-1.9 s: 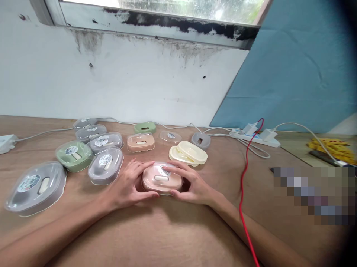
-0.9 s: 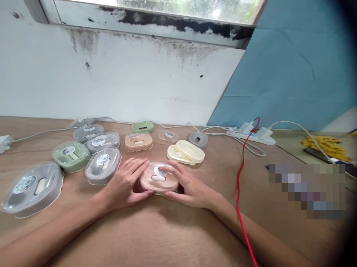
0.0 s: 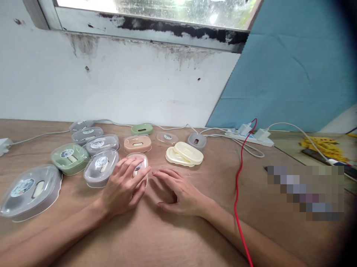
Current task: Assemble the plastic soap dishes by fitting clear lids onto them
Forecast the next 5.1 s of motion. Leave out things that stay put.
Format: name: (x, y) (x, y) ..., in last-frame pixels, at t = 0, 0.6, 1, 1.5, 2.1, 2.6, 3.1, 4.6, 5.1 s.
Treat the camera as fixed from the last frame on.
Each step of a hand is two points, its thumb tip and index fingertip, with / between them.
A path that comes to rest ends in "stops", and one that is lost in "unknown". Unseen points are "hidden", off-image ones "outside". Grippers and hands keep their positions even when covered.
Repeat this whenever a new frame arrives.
pink soap dish with clear lid: (136, 169) (131, 164) (128, 168) stops
cream soap dish base: (189, 152) (189, 152) (189, 152) (188, 152) (169, 174) (161, 181) (161, 181) hidden hidden
grey slotted soap dish: (197, 140) (197, 140) (197, 140) (197, 140) (197, 140) (197, 140) hidden (161, 181) (161, 182)
left hand: (142, 182)/(151, 168) (142, 171)/(140, 173) (140, 161)/(141, 161) (119, 135)/(114, 132) (131, 143)/(128, 135) (129, 145)/(128, 137) stops
right hand: (159, 207)/(152, 174) (159, 184)/(156, 181) (152, 167)/(159, 166) (188, 159)/(191, 148) (178, 185)/(174, 170) (167, 172)/(168, 158) unknown

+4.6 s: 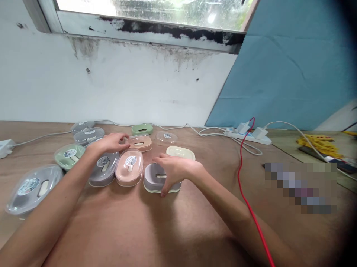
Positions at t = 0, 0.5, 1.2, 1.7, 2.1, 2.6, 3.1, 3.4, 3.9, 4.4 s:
clear lid with sticker: hidden hidden (105, 141) (120, 136) (159, 169) (160, 173) (161, 174) stops
left hand: (130, 145)/(128, 138) (130, 146)/(128, 137) (108, 152)/(107, 135) (123, 146)/(124, 129) (162, 182)/(168, 155) (162, 190)/(169, 164) stops
right hand: (164, 198)/(155, 168) (161, 202)/(155, 172) (157, 201)/(149, 165) (166, 195)/(151, 158) (187, 158)/(176, 142) (186, 158)/(177, 144) (180, 161)/(172, 147) (177, 162)/(170, 148) (182, 160)/(173, 146) (181, 167)/(174, 147)

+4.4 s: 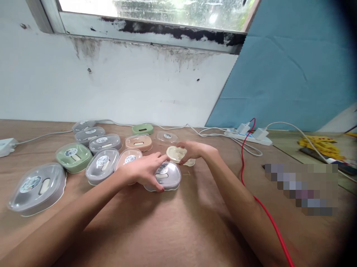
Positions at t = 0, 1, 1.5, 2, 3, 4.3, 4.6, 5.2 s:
cream soap dish base: (181, 156) (181, 156) (180, 154) (172, 149) (157, 184) (158, 188) stops
grey slotted soap dish: (162, 177) (167, 156) stops
clear lid with sticker: (162, 173) (167, 153) stops
clear lid with sticker: (105, 141) hidden hidden (106, 138) (129, 140) (139, 139) stops
left hand: (162, 191)/(171, 163) (129, 143)/(127, 128) unknown
right hand: (180, 167)/(174, 146) (182, 167)/(176, 147) (181, 164)/(175, 146) (173, 157)/(172, 145) (162, 201)/(159, 180) stops

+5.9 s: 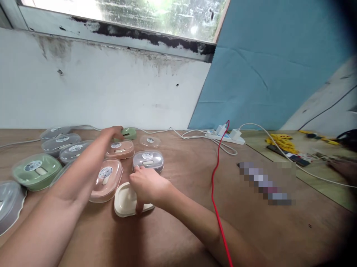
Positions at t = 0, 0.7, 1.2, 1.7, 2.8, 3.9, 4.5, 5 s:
green slotted soap dish: (126, 133) (134, 168) (146, 202) (146, 201) (147, 204) (148, 203) (146, 199) (147, 197)
clear lid with sticker: (150, 141) (150, 141) (150, 141) (150, 141) (158, 144) (160, 144) (144, 154) (147, 192)
left hand: (125, 135)/(123, 132) (134, 184)/(127, 150) (139, 220)/(140, 181) (138, 220)/(138, 182) (138, 224)/(142, 189) (136, 219)/(154, 211) (138, 217)/(132, 173) (137, 218)/(129, 171)
right hand: (137, 214)/(136, 189) (147, 206)/(145, 191) (159, 170)/(156, 157) (158, 148)/(157, 144) (157, 150)/(159, 142) (158, 148)/(161, 142) (151, 170)/(150, 149) (150, 213)/(144, 179)

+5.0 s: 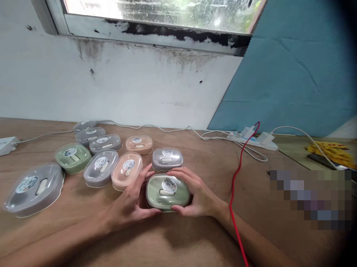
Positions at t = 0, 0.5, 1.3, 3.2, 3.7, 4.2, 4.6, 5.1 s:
pink soap dish with clear lid: (127, 171) (127, 171) (127, 171) (127, 171) (127, 171) (127, 171) (134, 180) (135, 172)
grey slotted soap dish: (167, 159) (167, 159) (167, 159) (167, 159) (167, 159) (176, 150) (177, 146) (177, 146)
clear lid with sticker: (167, 156) (167, 156) (167, 156) (167, 156) (167, 156) (176, 146) (177, 143) (177, 143)
green slotted soap dish: (168, 193) (168, 193) (167, 192) (154, 178) (157, 177) (161, 165) (161, 164) (161, 160)
clear lid with sticker: (168, 188) (168, 189) (167, 188) (155, 174) (157, 174) (161, 162) (162, 161) (162, 157)
grey soap dish with clear lid: (35, 189) (35, 189) (35, 189) hidden (61, 161) (97, 151) (85, 145) (85, 145)
green soap dish with clear lid: (74, 157) (74, 157) (74, 157) (74, 157) (89, 148) (119, 138) stops
grey soap dish with clear lid: (102, 168) (102, 168) (102, 168) (102, 168) (102, 168) (114, 165) (113, 161) (114, 159)
grey soap dish with clear lid: (105, 144) (105, 144) (105, 144) (105, 144) (116, 140) (139, 131) stops
grey soap dish with clear lid: (90, 135) (90, 135) (90, 135) (90, 135) (101, 130) (101, 127) stops
left hand: (158, 211)/(151, 166) (159, 209)/(160, 178) (158, 206)/(159, 176) unknown
right hand: (172, 209)/(166, 175) (174, 211)/(167, 176) (170, 212)/(165, 174) (165, 193)/(162, 171) (165, 192)/(170, 158) (173, 177)/(174, 157) (173, 179)/(168, 162) (165, 175)/(168, 160)

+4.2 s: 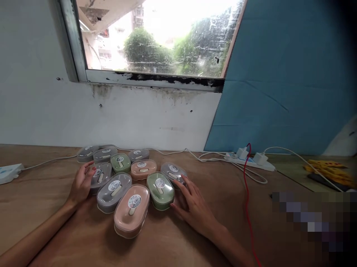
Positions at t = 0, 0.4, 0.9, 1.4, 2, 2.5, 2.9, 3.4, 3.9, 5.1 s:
pink soap dish with clear lid: (132, 210) (133, 209) (136, 199) (137, 194) (138, 190) (137, 191) (136, 190) (130, 185) (126, 185) (126, 185)
green slotted soap dish: (160, 191) (160, 190) (161, 185) (162, 183) (163, 183) (166, 190) (166, 192) (160, 202) (154, 213) (151, 213)
clear lid with sticker: (160, 187) (160, 186) (161, 182) (162, 180) (163, 179) (166, 187) (166, 188) (160, 198) (155, 207) (198, 179)
grey soap dish with clear lid: (114, 191) (114, 186) (114, 184) (115, 183) (114, 184) (113, 184) (112, 184) (101, 183) stops
left hand: (95, 168)/(94, 163) (131, 242)/(138, 203) (129, 213)/(143, 196) (130, 207)/(144, 191) (130, 206)/(146, 198) (130, 206)/(145, 196) (130, 205)/(144, 197) (126, 198)/(136, 190) (142, 226)/(147, 196) (140, 227)/(145, 200)
right hand: (173, 204)/(173, 181) (173, 206)/(167, 187) (164, 202)/(167, 184) (168, 196)/(169, 182) (168, 199)/(164, 181) (164, 204)/(170, 194) (171, 204)/(165, 186) (166, 217)/(163, 185) (159, 230)/(153, 198) (192, 182)/(196, 173)

